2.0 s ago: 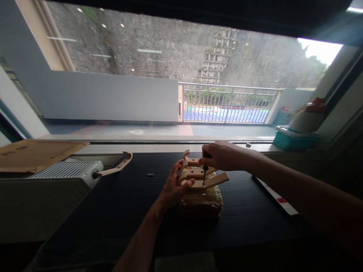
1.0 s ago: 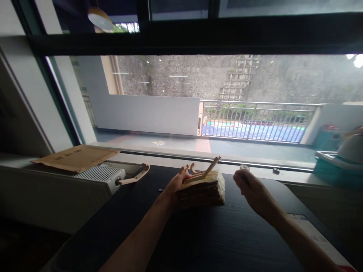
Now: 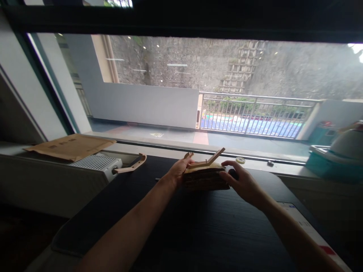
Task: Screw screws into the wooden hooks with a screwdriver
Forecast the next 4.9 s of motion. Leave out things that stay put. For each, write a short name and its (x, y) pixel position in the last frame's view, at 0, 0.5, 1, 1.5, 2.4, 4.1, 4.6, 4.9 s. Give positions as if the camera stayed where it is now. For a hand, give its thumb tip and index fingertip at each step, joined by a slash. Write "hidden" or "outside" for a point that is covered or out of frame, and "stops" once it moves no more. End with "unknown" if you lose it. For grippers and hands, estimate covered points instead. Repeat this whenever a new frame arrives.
black-handled screwdriver: (234, 175) (231, 172) (236, 178) (239, 179) (245, 162) (214, 181) (222, 177) (216, 180)
wooden rack with three hooks: (203, 162) (201, 160) (206, 165) (208, 165) (207, 168) (201, 174) (205, 188) (205, 188)
tape-wrapped cardboard box: (206, 179) (201, 173) (206, 181) (208, 182) (206, 222) stops
left hand: (196, 159)/(196, 160) (194, 155)/(195, 156) (198, 159)/(196, 163) (200, 159)/(198, 163) (199, 166)/(198, 162) (200, 173)/(199, 167) (197, 195)/(193, 177) (198, 197)/(190, 178)
right hand: (221, 172)/(221, 167) (215, 165)/(217, 163) (222, 173)/(222, 170) (224, 175)/(223, 172) (225, 167)/(222, 160) (213, 185)/(218, 193) (211, 163)/(215, 173) (208, 168)/(214, 177)

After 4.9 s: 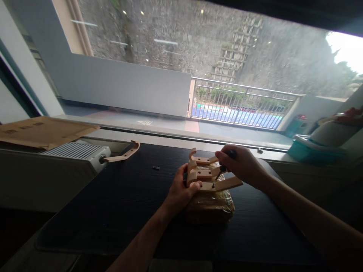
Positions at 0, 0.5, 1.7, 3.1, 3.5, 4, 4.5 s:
left hand: (202, 183)/(192, 165) (202, 183)/(192, 165) (203, 183)/(191, 165) (208, 189)/(189, 161) stops
right hand: (216, 154)/(221, 163) (214, 156)/(219, 165) (209, 154)/(208, 155) (223, 165)/(221, 167) (227, 163)/(219, 166) (225, 164)/(221, 165) (224, 163)/(224, 165)

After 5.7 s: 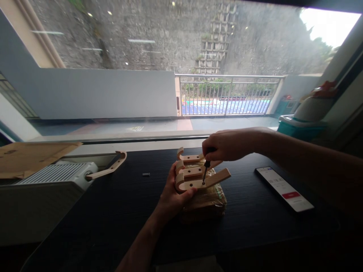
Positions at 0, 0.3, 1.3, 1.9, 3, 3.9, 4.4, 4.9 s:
right hand: (207, 160)/(208, 161) (208, 163)/(204, 162) (199, 161)/(204, 163) (204, 163)/(205, 164) (208, 166)/(205, 162) (207, 160)/(204, 164) (207, 163)/(205, 162) (205, 162)/(209, 162)

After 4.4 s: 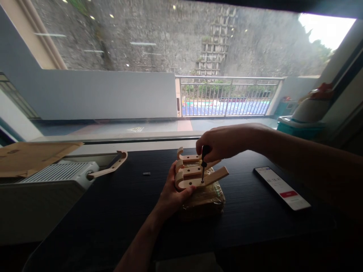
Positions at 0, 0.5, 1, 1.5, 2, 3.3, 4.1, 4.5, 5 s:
black-handled screwdriver: (204, 162) (204, 164) (203, 165) (204, 165) (214, 165) (221, 167) (219, 163) (209, 167) (202, 163)
left hand: (195, 185)/(178, 161) (195, 185)/(178, 161) (195, 186)/(177, 162) (194, 188)/(196, 175) (196, 186)/(196, 187) (197, 186)/(195, 185) (197, 185)/(194, 185) (198, 185)/(194, 185) (177, 169)/(173, 161)
right hand: (205, 162)/(203, 161) (203, 161)/(207, 162) (202, 163)/(205, 164) (203, 162)/(207, 164) (221, 166)/(214, 167) (214, 168)/(219, 173) (218, 165)/(220, 167) (217, 166)/(218, 173) (206, 167)/(205, 172)

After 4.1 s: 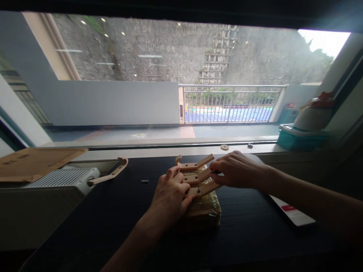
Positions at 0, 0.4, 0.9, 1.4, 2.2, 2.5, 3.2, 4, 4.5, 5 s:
black-handled screwdriver: (216, 172) (205, 177) (198, 172) (198, 171) (199, 175) (200, 179) (200, 175) (201, 172) (205, 170) (197, 167)
left hand: (194, 194)/(191, 194) (194, 195)/(191, 195) (173, 177)/(171, 169) (184, 193)/(183, 189) (184, 195)/(184, 191) (185, 195)/(184, 190) (185, 195)/(183, 191) (185, 195)/(184, 191) (187, 197)/(183, 191) (188, 198)/(184, 190)
right hand: (215, 175)/(217, 176) (213, 176)/(214, 183) (202, 176)/(201, 181) (204, 172)/(202, 177) (205, 172)/(203, 177) (203, 176)/(202, 174) (206, 177)/(205, 176) (204, 175)/(203, 175) (202, 169)/(207, 172) (192, 168)/(197, 168)

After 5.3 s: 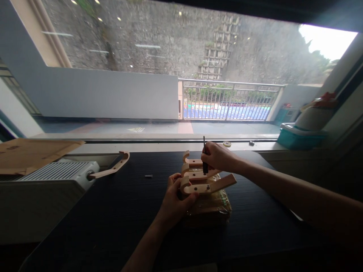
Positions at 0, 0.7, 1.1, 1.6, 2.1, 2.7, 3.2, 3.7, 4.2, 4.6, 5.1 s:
black-handled screwdriver: (205, 159) (206, 170) (206, 174) (223, 160) (221, 174) (215, 171) (204, 160) (206, 157) (202, 156) (201, 152) (207, 156)
wooden rack with three hooks: (203, 177) (203, 179) (203, 178) (207, 177) (208, 178) (208, 176) (207, 170) (210, 173) stops
tape-wrapped cardboard box: (207, 208) (207, 208) (207, 208) (207, 208) (207, 208) (211, 205) (205, 190) (209, 192) stops
left hand: (197, 194)/(193, 186) (200, 194)/(195, 187) (201, 194)/(196, 188) (199, 195)/(194, 183) (198, 194)/(194, 184) (210, 217)/(197, 176) (185, 162)/(190, 161) (195, 169)/(201, 169) (198, 178)/(204, 176) (199, 182)/(202, 177) (198, 182)/(203, 176)
right hand: (202, 162)/(205, 163) (202, 166)/(204, 166) (200, 172)/(205, 171) (227, 164)/(222, 165) (226, 174)/(219, 178) (217, 173)/(213, 176) (203, 154)/(198, 153) (204, 152)/(198, 150) (201, 154)/(194, 152) (200, 154)/(193, 152) (205, 152)/(201, 149)

